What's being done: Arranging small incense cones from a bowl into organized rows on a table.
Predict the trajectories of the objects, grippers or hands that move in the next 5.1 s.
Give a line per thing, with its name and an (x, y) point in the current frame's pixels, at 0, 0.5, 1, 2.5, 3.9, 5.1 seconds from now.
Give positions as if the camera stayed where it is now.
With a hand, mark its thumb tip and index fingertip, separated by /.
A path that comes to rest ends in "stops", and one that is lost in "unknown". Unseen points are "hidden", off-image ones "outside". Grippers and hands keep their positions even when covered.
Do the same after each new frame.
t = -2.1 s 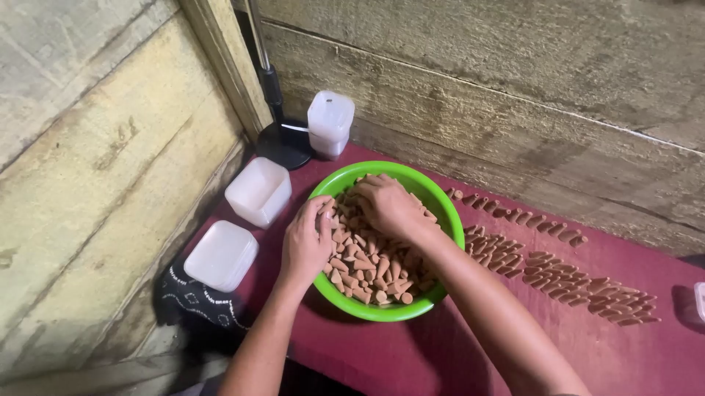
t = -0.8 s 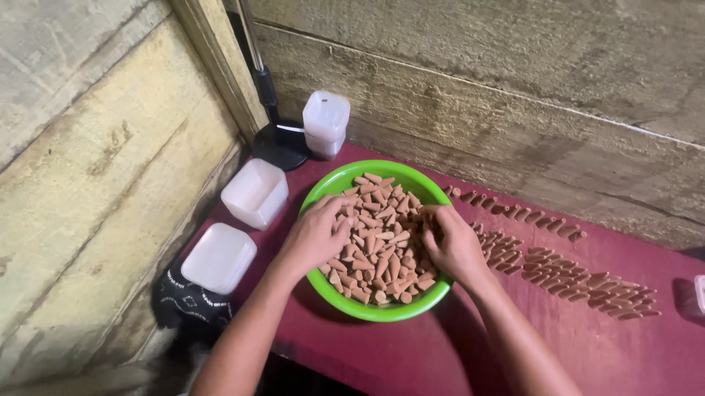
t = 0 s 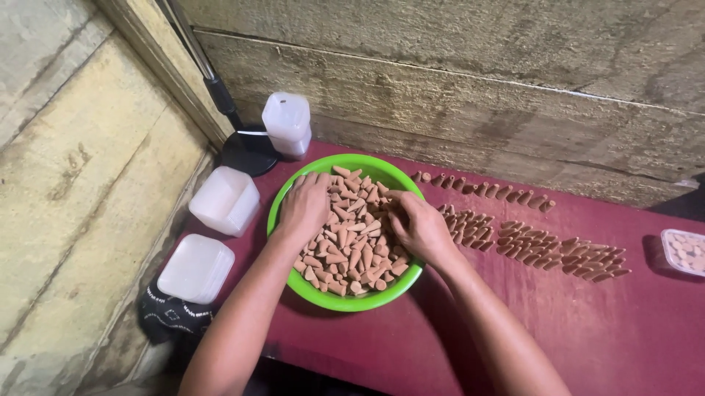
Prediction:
small brown incense cone: hidden hidden (395, 207) (637, 287) (637, 276) hidden
small brown incense cone: hidden hidden (347, 208) (638, 261) (628, 254) hidden
left hand: (324, 200)/(324, 191) (324, 186)/(326, 176) (347, 214)/(348, 200) (635, 287)/(629, 282) (620, 282)/(623, 269) (449, 318)/(451, 319)
right hand: (391, 218)/(385, 196) (391, 215)/(387, 198) (389, 219)/(394, 210) (641, 292)/(645, 285) (634, 284)/(643, 273) (481, 309)/(480, 312)

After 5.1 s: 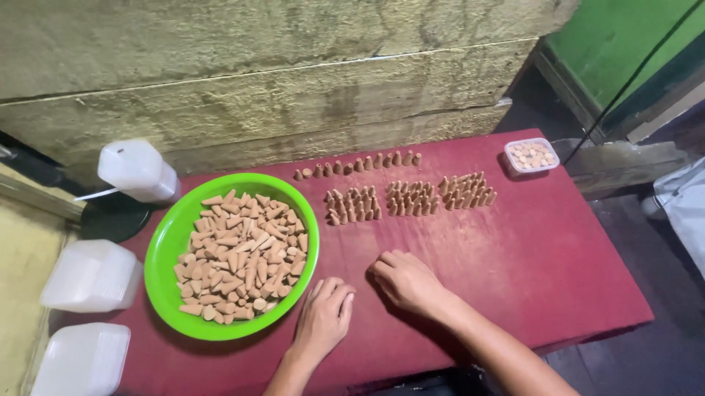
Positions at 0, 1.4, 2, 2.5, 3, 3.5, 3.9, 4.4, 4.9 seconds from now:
left hand: (349, 296)/(353, 296) (268, 338)/(277, 329) (278, 302)/(285, 257) (238, 236)/(238, 211) (211, 224)/(210, 209) (271, 266)/(261, 231) (253, 305)/(259, 283) (283, 230)/(270, 202) (278, 267)/(285, 255)
right hand: (371, 275)/(373, 277) (289, 295)/(300, 292) stops

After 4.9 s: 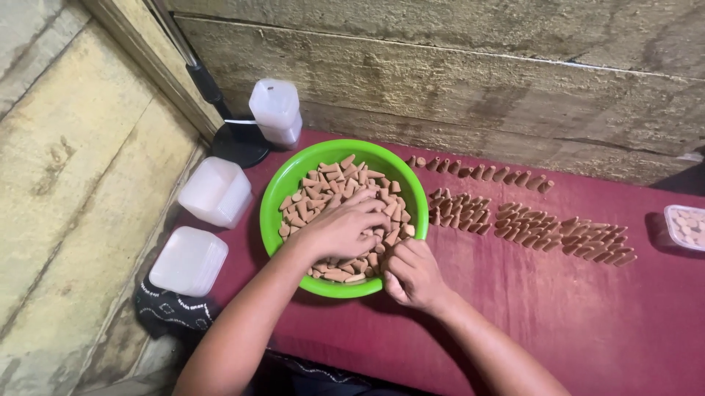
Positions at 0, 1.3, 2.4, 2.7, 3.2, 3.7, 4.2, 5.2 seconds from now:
left hand: (378, 243)/(386, 233) (342, 223)/(339, 185) (261, 218)/(260, 183) (261, 216)/(263, 184) (265, 215)/(269, 187) (265, 217)/(275, 198) (264, 216)/(274, 196) (264, 215)/(278, 201)
right hand: (387, 273)/(386, 272) (385, 274)/(383, 273) (286, 199)/(295, 175) (293, 231)/(298, 213) (344, 211)/(343, 194) (307, 237)/(297, 221) (345, 209)/(350, 176) (321, 277)/(285, 233)

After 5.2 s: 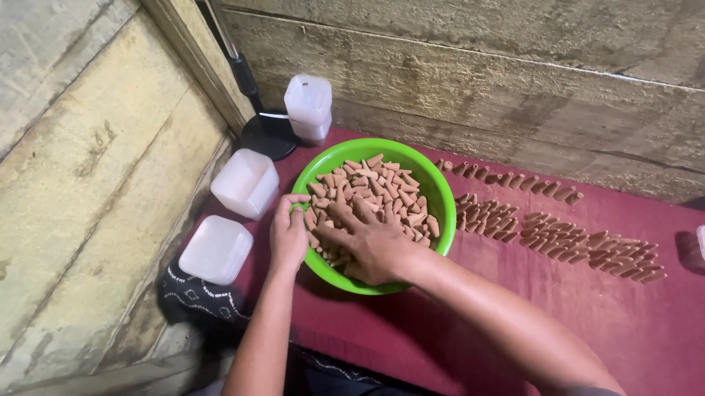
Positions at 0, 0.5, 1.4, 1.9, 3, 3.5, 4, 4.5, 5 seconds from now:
right hand: (349, 274)/(316, 228) (381, 205)/(367, 174) (338, 253)/(321, 230) (309, 239)/(303, 210) (374, 203)/(370, 174) (365, 237)/(336, 210) (364, 189)/(359, 168) (370, 233)/(371, 188) (315, 259)/(309, 238)

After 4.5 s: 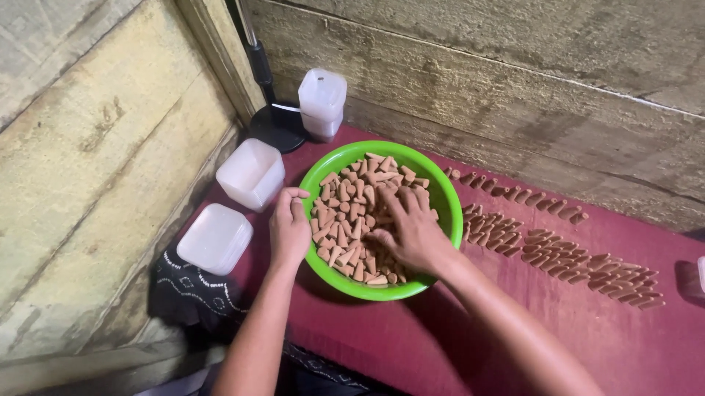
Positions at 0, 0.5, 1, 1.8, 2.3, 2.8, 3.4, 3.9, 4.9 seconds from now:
left hand: (296, 201)/(306, 196) (295, 197)/(306, 193) (294, 199)/(307, 195) (296, 200)/(306, 196) (297, 201)/(308, 196) (371, 199)/(373, 175) (385, 246)/(387, 232) (393, 257)/(416, 230) (395, 266)/(406, 226)
right hand: (374, 236)/(379, 191) (316, 257)/(311, 235) (355, 260)/(341, 236) (359, 245)/(363, 204) (420, 224)/(414, 207) (433, 188)/(433, 158) (434, 194)/(433, 160) stops

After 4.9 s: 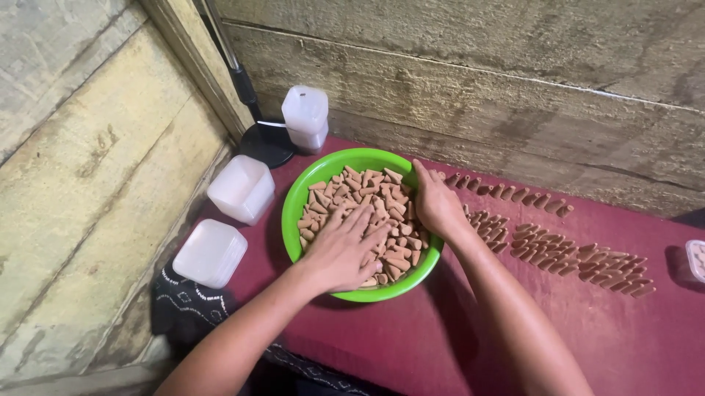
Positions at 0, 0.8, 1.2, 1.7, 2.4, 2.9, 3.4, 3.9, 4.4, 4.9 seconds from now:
left hand: (381, 269)/(389, 229) (368, 212)/(366, 187) (376, 282)/(388, 245) (341, 247)/(358, 248) (399, 258)/(408, 226) (386, 256)/(404, 229) (396, 229)/(404, 210) (364, 235)/(366, 228) (395, 225)/(404, 200) (368, 246)/(378, 239)

